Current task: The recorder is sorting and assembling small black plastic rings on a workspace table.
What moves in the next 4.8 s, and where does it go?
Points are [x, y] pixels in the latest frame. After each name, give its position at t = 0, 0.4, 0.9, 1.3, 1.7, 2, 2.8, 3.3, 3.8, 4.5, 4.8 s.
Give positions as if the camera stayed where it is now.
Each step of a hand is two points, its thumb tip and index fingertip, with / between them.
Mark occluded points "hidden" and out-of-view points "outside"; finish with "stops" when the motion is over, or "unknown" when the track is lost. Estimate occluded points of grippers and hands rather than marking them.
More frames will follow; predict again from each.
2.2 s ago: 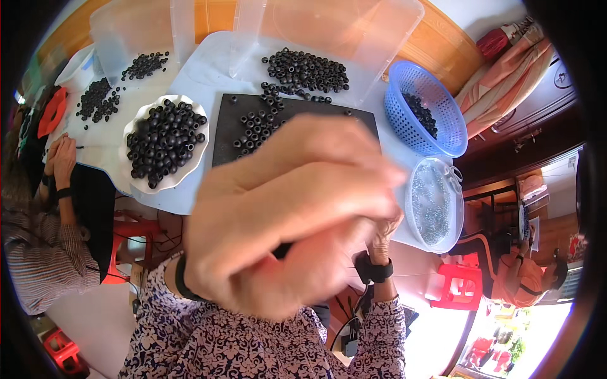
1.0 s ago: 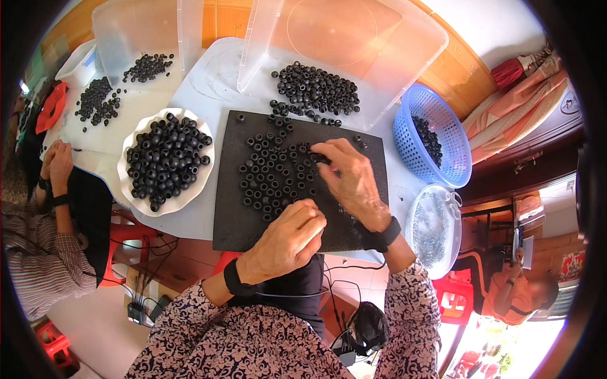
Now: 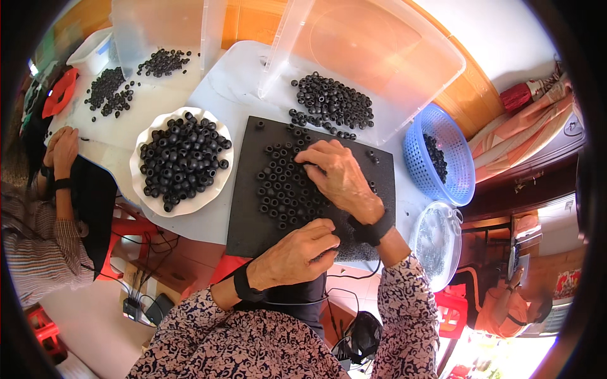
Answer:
black plastic ring: hidden hidden hidden hidden [337, 195] [329, 207] [328, 236] [322, 227] [332, 229] [321, 225] [321, 228]
left hand: [331, 254]/[336, 245] [330, 254]/[335, 245] [328, 252]/[331, 245] [327, 249]/[330, 246] [323, 243]/[331, 239] [318, 218]/[323, 211] [322, 236]/[327, 229] [316, 234]/[322, 224] [328, 236]/[333, 227] [318, 230]/[323, 225] [319, 234]/[320, 227]
right hand: [314, 167]/[306, 161] [318, 169]/[312, 166] [320, 177]/[316, 172] [354, 189]/[350, 181] [340, 200]/[338, 190] [330, 217]/[334, 201] [333, 238]/[337, 228] [370, 212]/[370, 203] [350, 220]/[348, 211] [344, 224]/[340, 215] [328, 185]/[322, 179]

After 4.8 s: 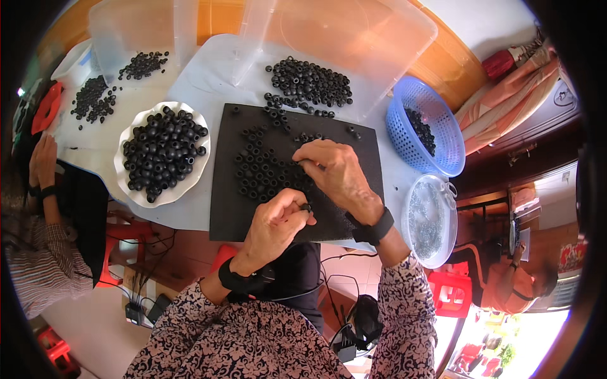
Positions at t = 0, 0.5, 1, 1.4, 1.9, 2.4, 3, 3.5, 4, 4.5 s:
black plastic ring: [306, 208] [305, 206] [308, 204] [314, 211] [318, 209] [319, 213] [320, 219] hidden hidden hidden
black plastic ring: hidden hidden hidden hidden hidden hidden hidden hidden [320, 177] [312, 202]
left hand: [305, 213]/[306, 206] [303, 212]/[306, 203] [307, 210]/[311, 203] [308, 212]/[317, 208] [310, 209]/[317, 208] [309, 217]/[318, 212] [305, 212]/[314, 217] [272, 194]/[294, 214] [293, 205]/[304, 211] [301, 205]/[310, 197]
right hand: [310, 163]/[303, 158] [321, 179]/[318, 168] [325, 205]/[316, 196] [323, 214]/[317, 205] [321, 219]/[319, 198] [312, 218]/[318, 202] [320, 222]/[326, 206] [393, 156]/[396, 146] [324, 187]/[321, 172] [311, 216]/[314, 195]

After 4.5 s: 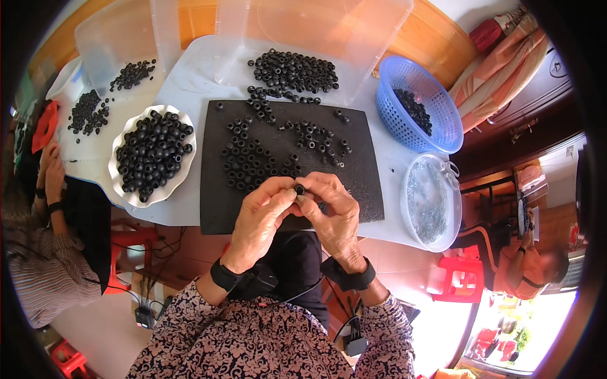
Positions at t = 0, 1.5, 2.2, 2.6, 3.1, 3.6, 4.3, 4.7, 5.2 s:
black plastic ring: [299, 189] [299, 201] [303, 203] [291, 192] [284, 188] [290, 191] [309, 208] [307, 194] [309, 201]
left hand: [287, 193]/[297, 185] [294, 206]/[300, 196] [298, 204]/[300, 194] [278, 187]/[283, 174] [267, 181]/[276, 169] [275, 185]/[284, 176] [304, 213]/[311, 204] [305, 201]/[311, 194] [308, 206]/[311, 197]
right hand: [299, 204]/[300, 182] [310, 202]/[308, 193] [316, 211]/[316, 207] [310, 209]/[315, 194] [299, 209]/[310, 190] [303, 209]/[311, 193] [320, 209]/[316, 195] [336, 200]/[331, 187] [345, 154]/[339, 148]

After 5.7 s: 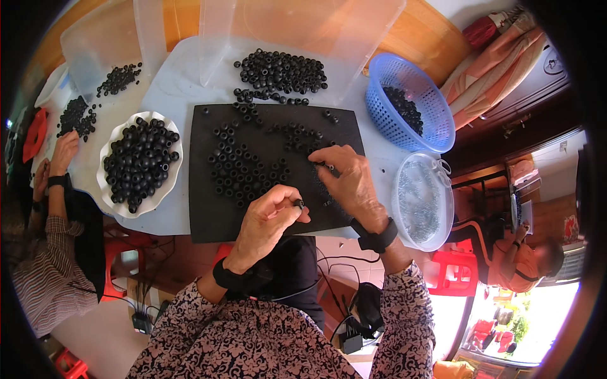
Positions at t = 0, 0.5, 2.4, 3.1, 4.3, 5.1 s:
black plastic ring: [299, 204] [297, 200] [300, 198] [371, 153] hidden hidden
black plastic ring: hidden hidden hidden hidden [291, 185] [291, 199]
left hand: [297, 209]/[301, 199] [295, 205]/[299, 196] [293, 203]/[301, 197] [305, 216]/[306, 213] [285, 195]/[286, 186] [291, 208]/[293, 198]
right hand: [325, 166]/[318, 157] [316, 173]/[312, 165] [299, 207]/[303, 186] [363, 160]/[374, 143] [296, 192]/[294, 181] [357, 175]/[353, 167]

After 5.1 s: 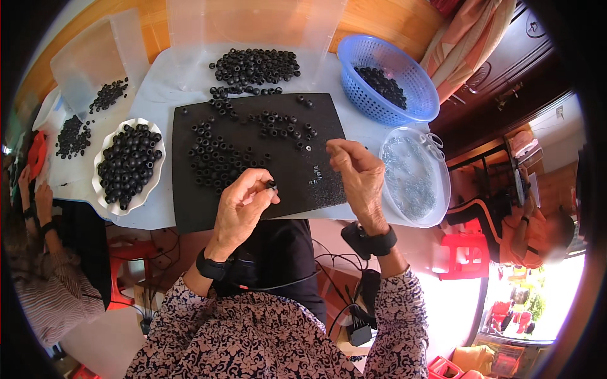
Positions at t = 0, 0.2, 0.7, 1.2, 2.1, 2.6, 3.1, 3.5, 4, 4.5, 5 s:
right hand: [333, 152]/[329, 146] [323, 169]/[322, 160] [290, 169]/[286, 163] [278, 186]/[275, 179] [293, 173]/[292, 160] [314, 145]/[314, 137] [296, 181]/[287, 172] [287, 184]/[280, 176] [283, 182]/[276, 174] [284, 184]/[277, 175] [283, 193]/[276, 172]

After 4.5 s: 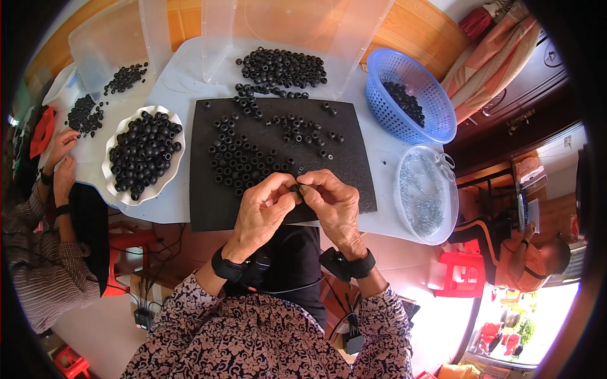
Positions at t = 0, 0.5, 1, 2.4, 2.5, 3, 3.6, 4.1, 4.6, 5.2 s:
black plastic ring: hidden hidden hidden hidden [296, 142] [287, 179] [288, 185] [288, 186] [288, 184] [292, 189]
left hand: [292, 195]/[296, 187] [292, 193]/[297, 186] [291, 194]/[295, 190] [294, 191]/[299, 196] [296, 191]/[300, 197] [284, 186]/[285, 171] [288, 191]/[290, 181] [288, 191]/[291, 183] [287, 188]/[292, 182] [290, 193]/[293, 190]
right hand: [305, 190]/[299, 181] [303, 199]/[298, 178] [292, 199]/[296, 179] [314, 139]/[308, 128] [306, 148]/[300, 138] [293, 186]/[291, 175] [319, 174]/[317, 166] [306, 173]/[301, 164] [298, 186]/[293, 180] [304, 145]/[300, 138]

